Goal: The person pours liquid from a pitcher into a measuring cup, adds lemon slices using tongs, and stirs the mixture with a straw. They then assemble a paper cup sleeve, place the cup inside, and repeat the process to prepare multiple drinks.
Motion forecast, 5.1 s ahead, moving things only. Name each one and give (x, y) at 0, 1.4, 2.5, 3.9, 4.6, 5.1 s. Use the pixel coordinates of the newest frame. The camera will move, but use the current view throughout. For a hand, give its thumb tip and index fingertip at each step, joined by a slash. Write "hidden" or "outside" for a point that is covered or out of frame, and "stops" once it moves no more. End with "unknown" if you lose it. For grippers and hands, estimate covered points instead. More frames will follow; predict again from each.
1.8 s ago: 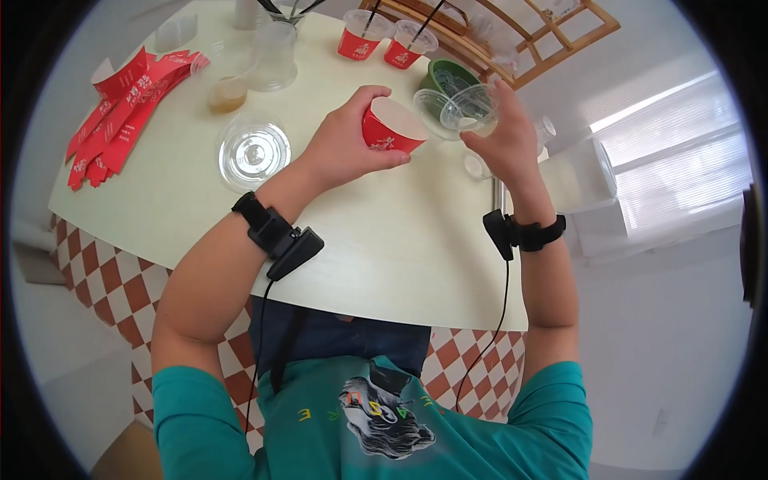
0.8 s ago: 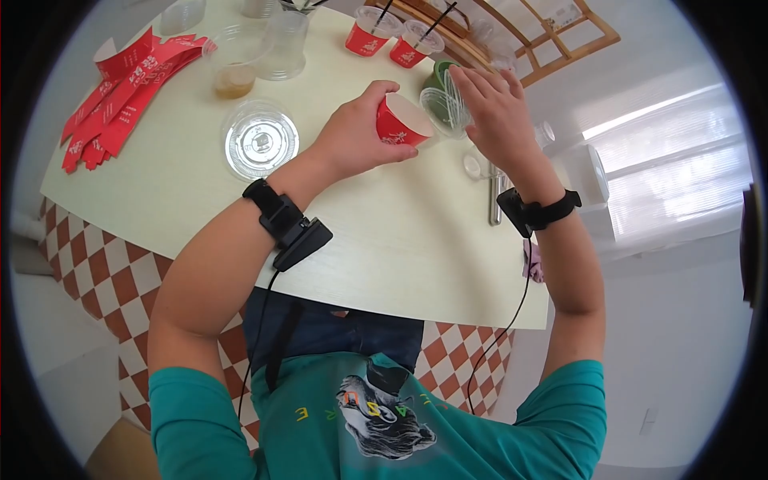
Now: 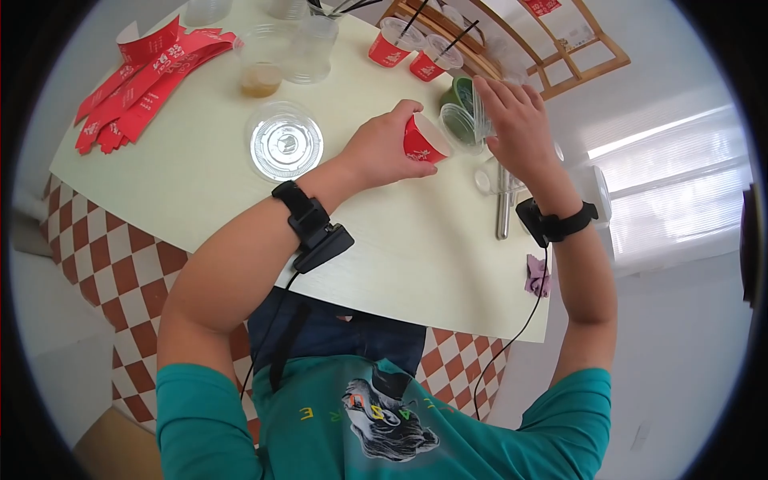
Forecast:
red paper cup sleeve: (424, 140) (422, 154) (420, 138) (499, 149) (483, 119) outside
clear plastic cup: (486, 113) (321, 37) (358, 60) stops
left hand: (430, 170)/(418, 111) (422, 184)/(416, 126) (442, 167)/(417, 106) (425, 109)/(434, 111) (400, 79)/(393, 74) outside
right hand: (496, 128)/(479, 83) (343, 29)/(331, 27) (438, 150)/(439, 142) (537, 152)/(523, 138) (527, 138)/(523, 137) (533, 147)/(524, 131)

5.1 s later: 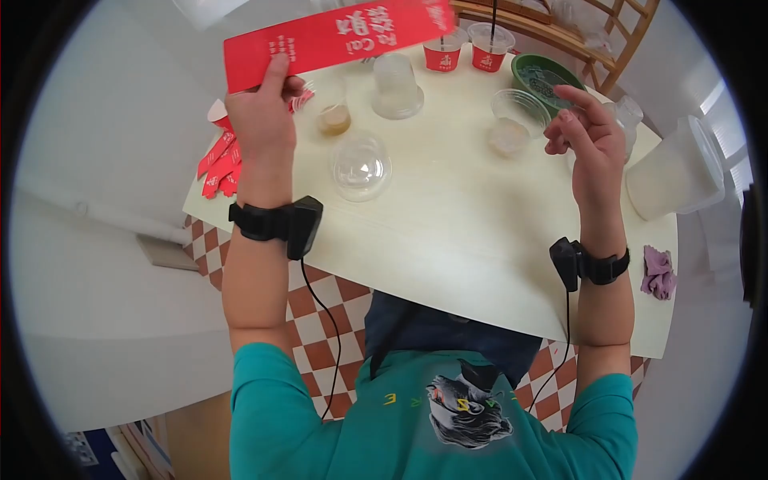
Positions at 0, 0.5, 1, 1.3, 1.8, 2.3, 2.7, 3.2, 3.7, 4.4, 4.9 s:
red paper cup sleeve: (342, 40) (263, 95) (270, 89) (272, 92) (257, 120) (268, 125) stops
red paper cup sleeve: (442, 59) (442, 59) (442, 59) (442, 59) (442, 59) (442, 59) (454, 57) (446, 63) (449, 63) (459, 141) (505, 210)
clear plastic cup: (443, 47) (443, 47) (443, 47) (443, 47) (443, 47) (443, 47) (454, 47) (447, 51) (449, 48) (462, 122) (510, 189)
clear plastic lid: (448, 37) (448, 37) (448, 37) (448, 37) (448, 37) (448, 37) (452, 36) (447, 36) (449, 36) (464, 106) (513, 175)
black straw: (444, 21) (444, 21) (444, 21) (444, 21) (444, 21) (444, 21) (440, 11) (424, 9) (425, 8) (439, 74) (500, 143)
left hand: (281, 57)/(285, 58) (234, 127)/(236, 127) (250, 99)/(252, 100) (246, 105)/(248, 106) (229, 133)/(231, 139) (282, 90)/(281, 91) (464, 66)/(455, 48) (447, 53)/(452, 46) (448, 47)/(451, 46) (444, 132)/(457, 124) (480, 201)/(498, 200)
right hand: (565, 109)/(553, 94) (544, 119)/(534, 113) (535, 136)/(528, 125) (534, 132)/(528, 125) (528, 135)/(524, 128) (545, 135)/(550, 123) (536, 148)/(543, 130) (537, 147)/(543, 133) (541, 145)/(548, 139) (526, 151)/(532, 132) (513, 157)/(515, 150)

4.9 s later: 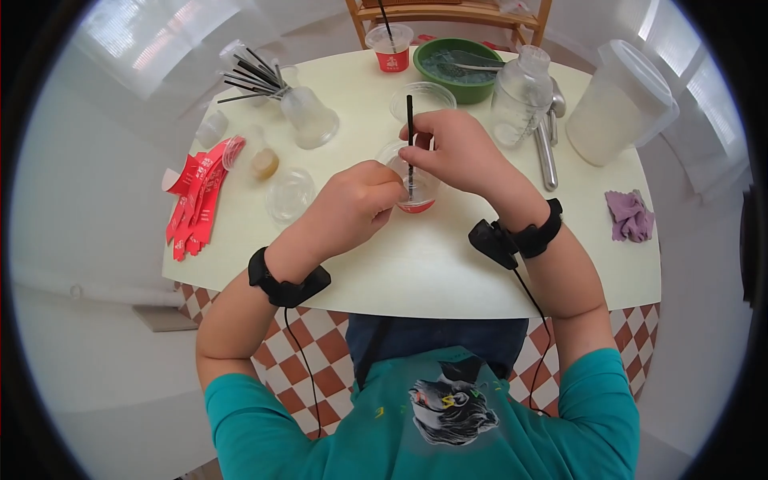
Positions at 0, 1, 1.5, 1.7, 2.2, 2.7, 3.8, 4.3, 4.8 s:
red paper cup sleeve: (416, 204) (411, 204) (411, 204) (411, 204) (407, 206) (415, 207) (404, 204) (392, 207) (392, 209)
clear plastic cup: (413, 182) (409, 184) (409, 184) (409, 184) (404, 182) (409, 183) (401, 180) (388, 178) (386, 180)
clear plastic lid: (409, 168) (408, 174) (408, 174) (408, 174) (403, 173) (409, 176) (398, 169) (385, 167) (384, 168)
black straw: (410, 138) (423, 110) (421, 107) (354, 101) (209, 63) (259, 69) hidden hidden hidden
left hand: (385, 203)/(398, 198) (402, 170)/(396, 138) (399, 135)/(395, 121) (364, 120)/(362, 100) (229, 66)/(226, 63) (256, 63)/(244, 63) (378, 200)/(387, 184) (364, 199)/(365, 186) (365, 201)/(365, 191)
right hand: (405, 150)/(412, 142) (413, 117)/(416, 116) (403, 128)/(404, 122) (397, 136)/(400, 111) (416, 209)/(392, 147) (424, 212)/(393, 152) (404, 198)/(381, 130) (392, 195)/(369, 124) (387, 202)/(367, 111)

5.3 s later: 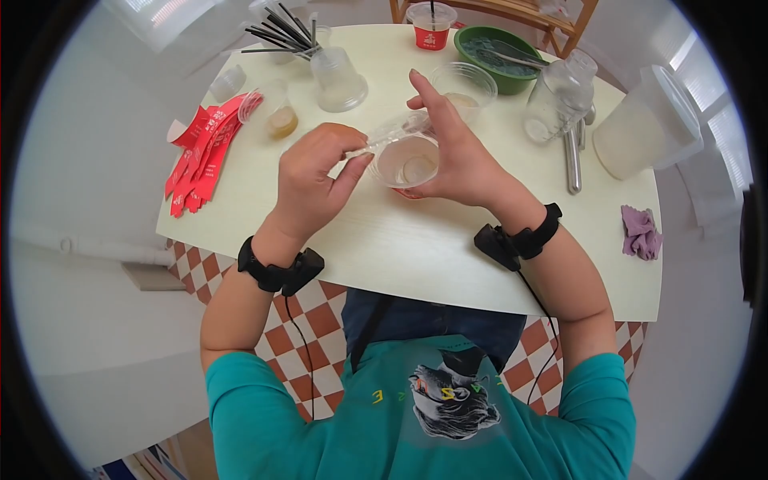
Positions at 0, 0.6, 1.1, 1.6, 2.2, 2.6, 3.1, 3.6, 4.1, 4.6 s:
red paper cup sleeve: (409, 192) (408, 193) (408, 172) (403, 149) (390, 151) (385, 150) (385, 151) (385, 153) stops
clear plastic cup: (407, 160) (407, 154) (490, 68) (475, 79) (444, 78) (413, 80) (414, 76) (407, 64) (292, 83) (294, 103)
clear plastic lid: (390, 132) (307, 159) stops
left hand: (370, 162)/(365, 153) (305, 183)/(298, 170) (396, 201)/(406, 156) (389, 167)/(382, 160) (379, 148)/(373, 143) (375, 144)/(370, 139) (375, 142)/(371, 139) (374, 145)/(373, 142) (378, 148)/(377, 146) (378, 151)/(380, 148)
right hand: (409, 189)/(411, 76) (407, 188)/(400, 87) (468, 101)/(541, 6) (474, 92)/(521, 17) (473, 82)/(443, 44) (448, 66)/(405, 49) (459, 68)/(406, 45) (456, 67)/(399, 38) (331, 56)/(297, 67) (326, 72)/(300, 81)

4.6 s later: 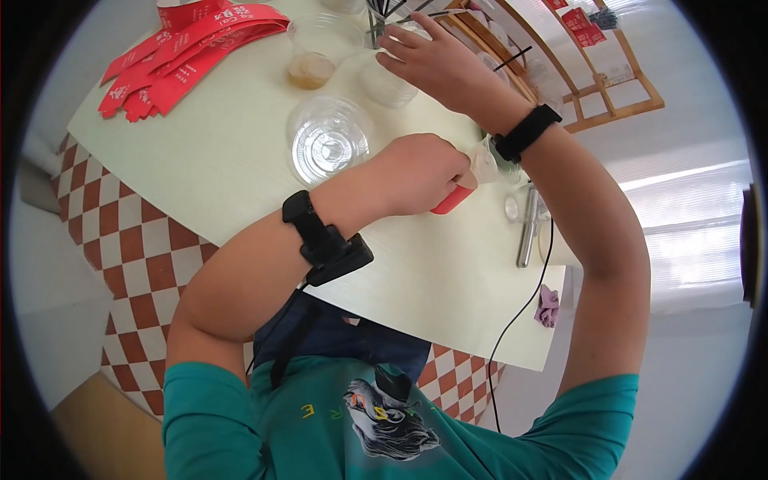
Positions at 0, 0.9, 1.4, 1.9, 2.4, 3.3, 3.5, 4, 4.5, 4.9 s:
red paper cup sleeve: (454, 194) (461, 186) (455, 191) (460, 197) (488, 169) (491, 142) (489, 136) (471, 121) outside (213, 19)
clear plastic cup: (392, 74) (428, 69) stops
left hand: (447, 183)/(444, 179) (465, 166)/(463, 170) (460, 169)/(457, 175) (467, 181)/(462, 185) (452, 121)/(464, 122) (437, 98)/(426, 87) (433, 91)/(424, 79) (444, 92)/(440, 70) outside (170, 21)/(171, 24)
right hand: (423, 66)/(392, 52) (489, 182)/(493, 183) (485, 195)/(486, 192) (506, 197)/(497, 190) (549, 183)/(540, 167) (558, 179)/(559, 179) (557, 177)/(557, 173) (547, 171)/(542, 165) (552, 180)/(544, 170) (546, 184)/(540, 177)

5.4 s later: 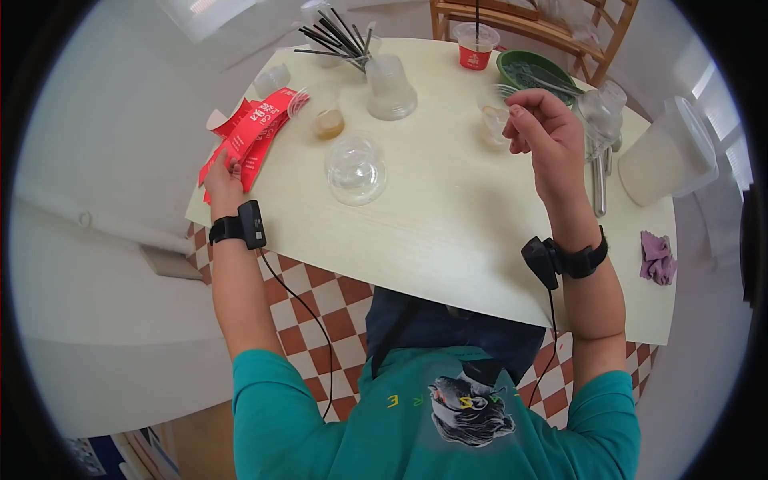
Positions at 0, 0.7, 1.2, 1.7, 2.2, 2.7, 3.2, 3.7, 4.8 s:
lidded plastic cup with red sleeve: (476, 47) (476, 47) (478, 47) (478, 48) (465, 69) (450, 101) (466, 153) (490, 186) (483, 181)
black straw: (478, 19) (478, 19) (478, 20) (474, 13) (461, 31) (444, 64) (468, 116) (499, 145) (496, 116)
left hand: (224, 149)/(223, 151) (327, 67)/(325, 64) (466, 51)/(469, 35) (465, 45)/(477, 37) (446, 59)/(462, 56) (424, 105)/(442, 90) (433, 160)/(458, 145) (465, 195)/(486, 177) (466, 70)/(463, 68)
right hand: (512, 107)/(505, 105) (583, 87)/(572, 78) (672, 100)/(661, 89) (655, 89)/(646, 81) (647, 87)/(638, 81) (629, 92)/(614, 84) (515, 133)/(511, 121) (494, 175)/(497, 167) (496, 183)/(496, 164)

